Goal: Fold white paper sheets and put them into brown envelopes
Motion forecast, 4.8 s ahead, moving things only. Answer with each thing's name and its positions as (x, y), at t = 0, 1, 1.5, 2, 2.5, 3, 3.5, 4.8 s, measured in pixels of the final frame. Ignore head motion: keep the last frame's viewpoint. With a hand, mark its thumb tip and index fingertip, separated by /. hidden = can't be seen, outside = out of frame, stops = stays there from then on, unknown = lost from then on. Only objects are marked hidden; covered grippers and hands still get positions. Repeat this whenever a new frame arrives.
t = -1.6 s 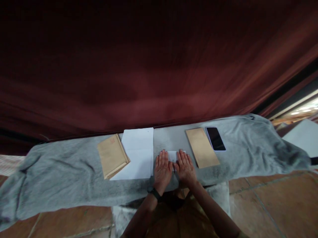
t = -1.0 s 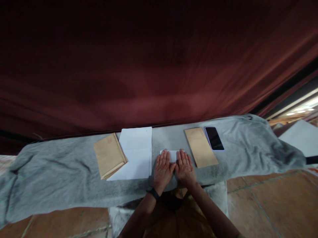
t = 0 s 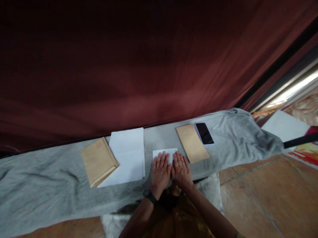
left hand: (168, 166)/(168, 154) (158, 154)/(159, 153) (158, 158)/(157, 160) (157, 165)/(157, 162) (155, 163)/(157, 158) (169, 167)/(168, 157) (167, 166)/(164, 155) (167, 167)/(171, 156)
right hand: (172, 167)/(175, 155) (171, 167)/(175, 155) (179, 160)/(179, 153) (181, 162)/(180, 158) (170, 168)/(170, 158) (172, 168)/(171, 157) (173, 168)/(176, 156) (171, 164)/(172, 154)

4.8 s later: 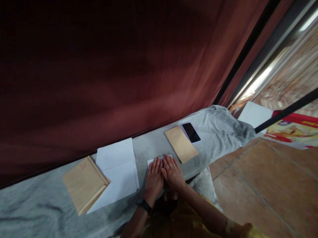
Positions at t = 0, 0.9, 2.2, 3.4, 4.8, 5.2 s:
left hand: (161, 173)/(164, 161) (161, 179)/(162, 166) (164, 188)/(164, 174) (154, 177)/(158, 176) (119, 179)/(114, 172) (98, 186)/(85, 186)
right hand: (164, 170)/(164, 159) (164, 172)/(166, 159) (163, 175)/(161, 163) (174, 168)/(168, 158) (157, 176)/(154, 165) (157, 175)/(155, 165)

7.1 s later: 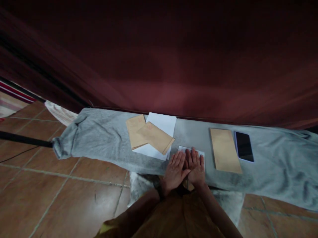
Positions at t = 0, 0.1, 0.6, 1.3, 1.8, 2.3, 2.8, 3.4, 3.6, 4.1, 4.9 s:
left hand: (189, 171)/(185, 155) (192, 171)/(186, 154) (192, 168)/(191, 154) (191, 167)/(189, 153) (184, 160)/(186, 150) (186, 162)/(184, 149) (186, 163)/(184, 150) (184, 164)/(189, 154) (186, 169)/(190, 160) (190, 162)/(191, 152) (187, 158)/(185, 147)
right hand: (186, 161)/(187, 151) (188, 162)/(188, 152) (192, 165)/(196, 154) (196, 167)/(199, 156) (187, 158)/(190, 148) (196, 162)/(202, 153) (199, 153)/(197, 148) (200, 162)/(196, 162) (200, 167)/(196, 166) (200, 167)/(195, 162) (194, 159)/(201, 150)

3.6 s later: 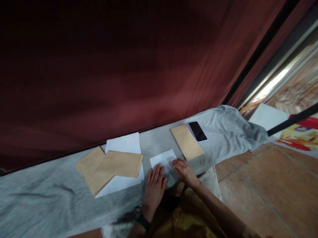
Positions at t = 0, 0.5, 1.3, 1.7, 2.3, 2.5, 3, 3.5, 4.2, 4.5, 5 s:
left hand: (164, 179)/(164, 168) (165, 171)/(162, 160) (161, 168)/(155, 158) (164, 169)/(163, 158) (160, 171)/(158, 158) (159, 170)/(156, 159) (166, 168)/(162, 158) (160, 170)/(158, 159) (160, 173)/(154, 162) (159, 174)/(153, 163) (163, 168)/(157, 158)
right hand: (175, 169)/(171, 170) (173, 169)/(168, 167) (168, 164)/(170, 153) (170, 164)/(170, 153) (165, 166)/(165, 154) (167, 167)/(169, 154) (169, 167)/(170, 154) (165, 165)/(165, 155) (168, 167)/(171, 154) (168, 165)/(170, 153) (167, 166)/(168, 155)

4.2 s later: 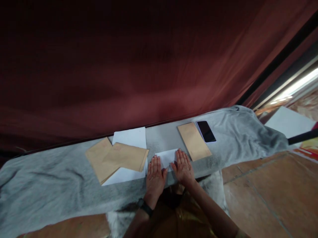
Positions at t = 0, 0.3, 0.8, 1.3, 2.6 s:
brown envelope: (127, 157) (127, 157) (127, 157) (127, 157) (138, 170)
left hand: (164, 169)/(159, 158) (163, 170)/(158, 159) (168, 165)/(162, 154) (164, 165)/(160, 154) (155, 180)/(149, 158)
right hand: (172, 164)/(177, 152) (172, 162)/(176, 150) (172, 163)/(173, 152) (169, 162)/(169, 151) (153, 166)/(148, 163)

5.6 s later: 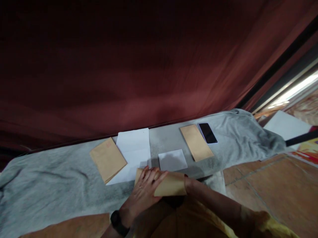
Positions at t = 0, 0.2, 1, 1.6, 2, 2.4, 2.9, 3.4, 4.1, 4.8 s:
folded white paper sheet: (172, 161) (172, 161) (172, 161) (172, 161) (179, 149) (172, 161) (171, 165) (169, 162) (172, 161) (175, 159)
brown envelope: (161, 183) (151, 178) (139, 173) (139, 173) (139, 173) (139, 174) (141, 173) (150, 171) (155, 169) (157, 167)
left hand: (160, 194)/(166, 174) (150, 186)/(157, 167) (141, 183)/(139, 162) (141, 183)/(138, 162) (141, 184)/(138, 162) (143, 184)/(139, 163) (144, 184)/(142, 162) (151, 180)/(150, 159) (155, 178)/(154, 158) (157, 179)/(155, 158)

